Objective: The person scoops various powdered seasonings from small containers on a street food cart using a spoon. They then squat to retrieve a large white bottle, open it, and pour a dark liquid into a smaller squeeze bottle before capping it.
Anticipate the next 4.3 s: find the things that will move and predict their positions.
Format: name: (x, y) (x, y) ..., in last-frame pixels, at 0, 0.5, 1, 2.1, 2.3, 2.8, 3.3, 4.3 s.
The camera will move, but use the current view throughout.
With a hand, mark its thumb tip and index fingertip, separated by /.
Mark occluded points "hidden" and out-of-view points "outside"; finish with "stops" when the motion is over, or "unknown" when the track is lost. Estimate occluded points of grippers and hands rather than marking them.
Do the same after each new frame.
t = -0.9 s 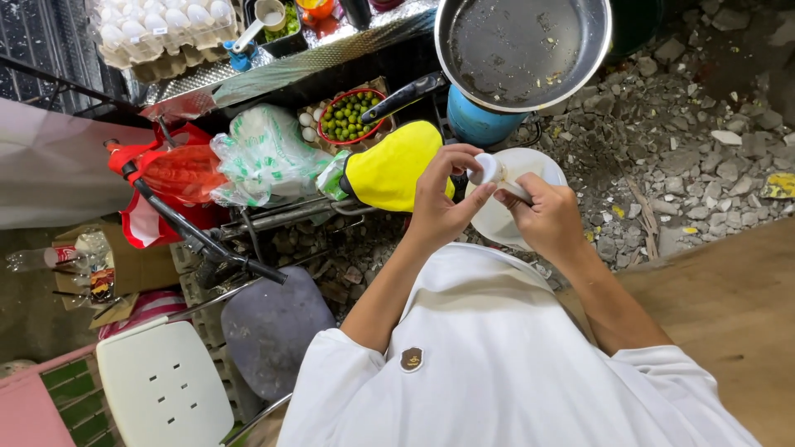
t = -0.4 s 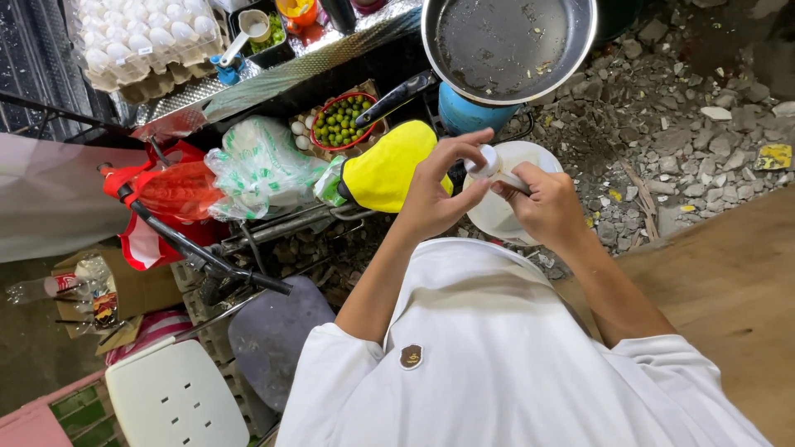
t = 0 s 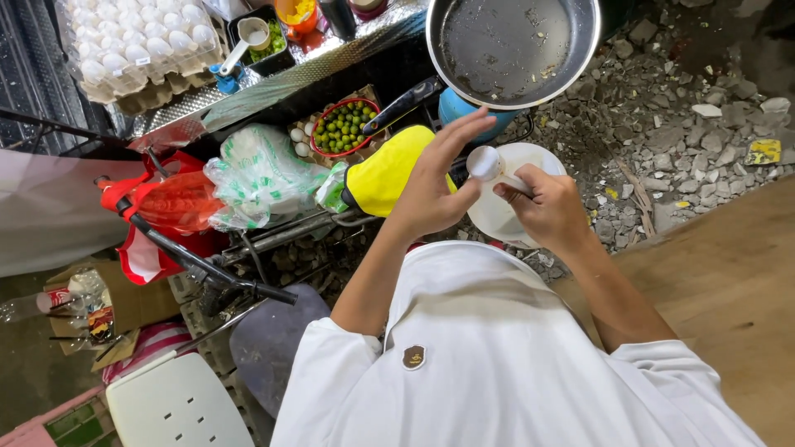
large white plastic jug: (515, 191) (513, 187) (519, 188) (522, 210) (521, 208) (566, 181) (661, 102) (612, 72)
white screw cap: (483, 163) (475, 157) (489, 161) (499, 184) (486, 182) (525, 161) (655, 102) (638, 45)
left hand: (480, 177)/(495, 124) (493, 169)/(472, 154) (490, 161)/(479, 159) (482, 203)/(509, 179) (500, 198)/(474, 173) (544, 169)/(513, 161) (640, 87)/(619, 62) (476, 188)/(476, 193)
right hand: (499, 187)/(518, 196) (497, 182)/(514, 193) (505, 185)/(523, 196) (496, 211)/(516, 220) (499, 208)/(516, 221) (538, 189)/(553, 202) (666, 112)/(679, 121) (628, 68)/(627, 75)

